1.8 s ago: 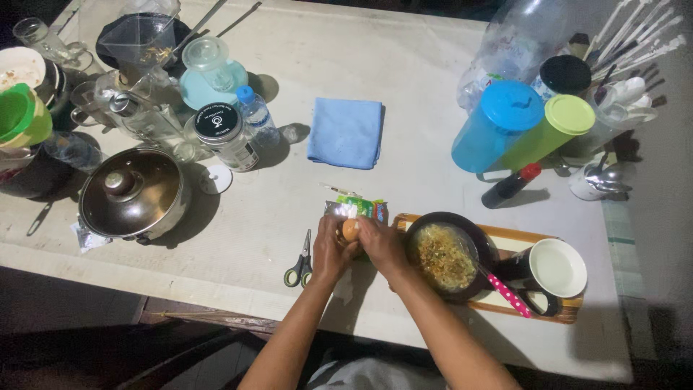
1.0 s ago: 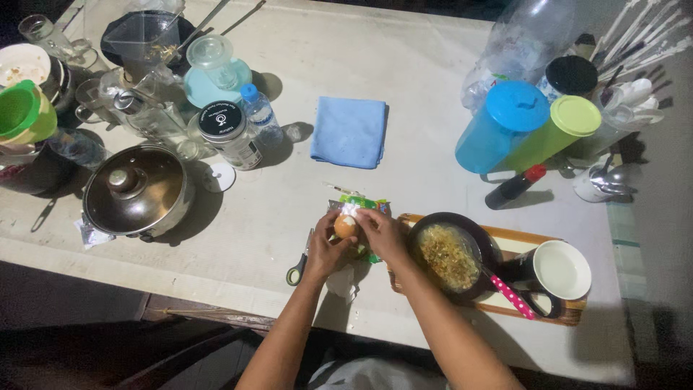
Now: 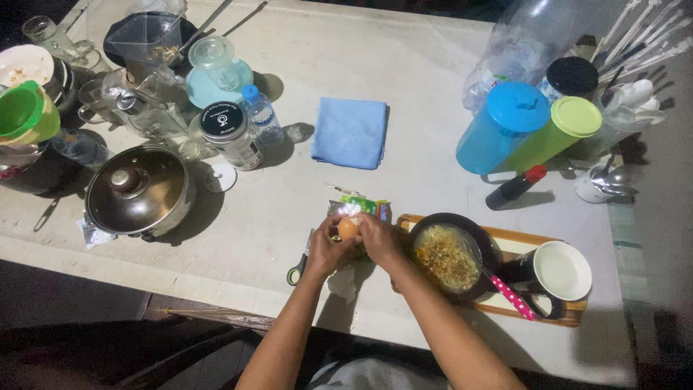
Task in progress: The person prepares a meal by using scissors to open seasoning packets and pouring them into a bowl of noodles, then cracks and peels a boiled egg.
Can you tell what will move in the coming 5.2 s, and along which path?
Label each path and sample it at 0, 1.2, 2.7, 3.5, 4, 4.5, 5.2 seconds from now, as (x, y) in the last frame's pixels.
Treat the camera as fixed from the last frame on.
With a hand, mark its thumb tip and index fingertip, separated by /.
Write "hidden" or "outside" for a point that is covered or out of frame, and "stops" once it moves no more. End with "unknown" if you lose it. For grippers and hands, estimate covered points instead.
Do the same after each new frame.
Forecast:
left hand: (362, 239)/(346, 218) (358, 238)/(351, 220) (370, 243)/(362, 224) (367, 243)/(359, 219) (356, 242)/(348, 219) stops

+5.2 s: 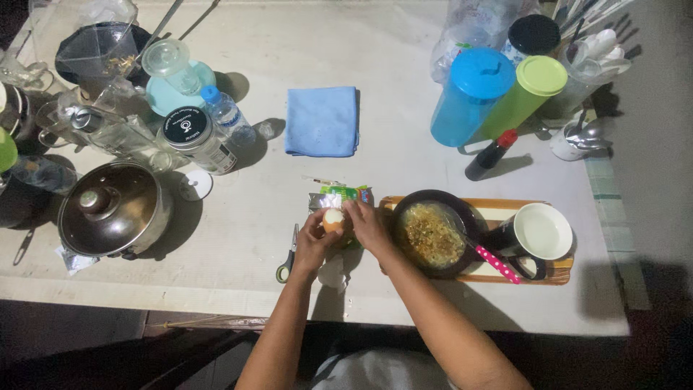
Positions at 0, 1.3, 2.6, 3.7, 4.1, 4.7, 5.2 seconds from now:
left hand: (343, 232)/(333, 210) (341, 225)/(327, 208) (334, 217)/(328, 207) (324, 218)/(332, 209) (317, 217)/(331, 207) stops

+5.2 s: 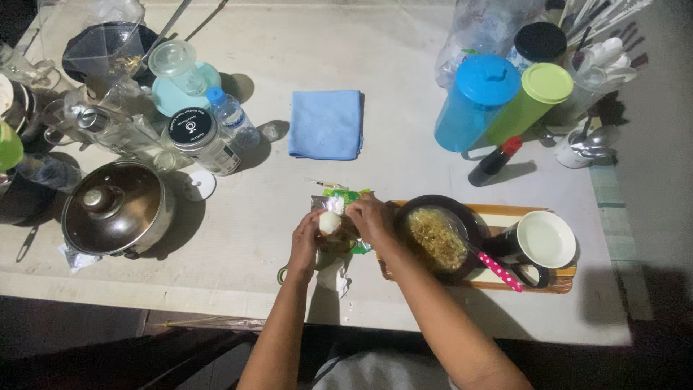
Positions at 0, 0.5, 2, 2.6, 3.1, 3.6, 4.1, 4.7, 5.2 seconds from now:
left hand: (316, 221)/(327, 212) (331, 219)/(330, 211) (320, 216)/(324, 208) (335, 215)/(336, 208) (333, 214)/(334, 208) (333, 215)/(335, 210) (331, 216)/(333, 211) (319, 217)/(325, 206) (326, 213)/(327, 207)
right hand: (350, 211)/(351, 212) (338, 212)/(334, 208) (343, 211)/(344, 210) (340, 213)/(337, 208) (343, 212)/(341, 211) (346, 211)/(342, 209) (352, 209)/(346, 209) (347, 213)/(346, 212) (338, 219)/(338, 209)

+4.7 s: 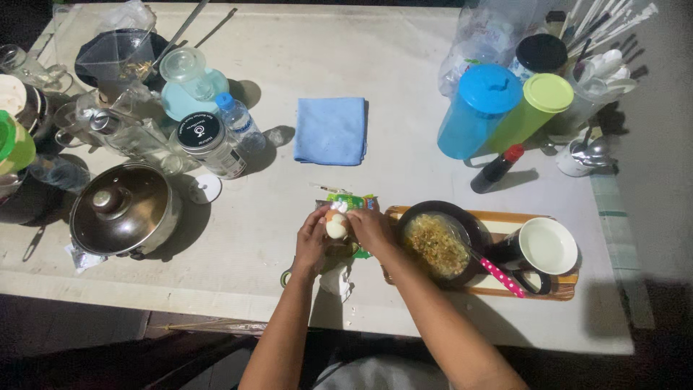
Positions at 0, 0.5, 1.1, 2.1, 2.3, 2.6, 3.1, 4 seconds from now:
right hand: (351, 215)/(350, 215) (342, 220)/(342, 211) (351, 213)/(351, 211) (337, 216)/(336, 207) (338, 217)/(336, 207) (341, 216)/(337, 207) (343, 219)/(344, 214) (341, 219)/(335, 210)

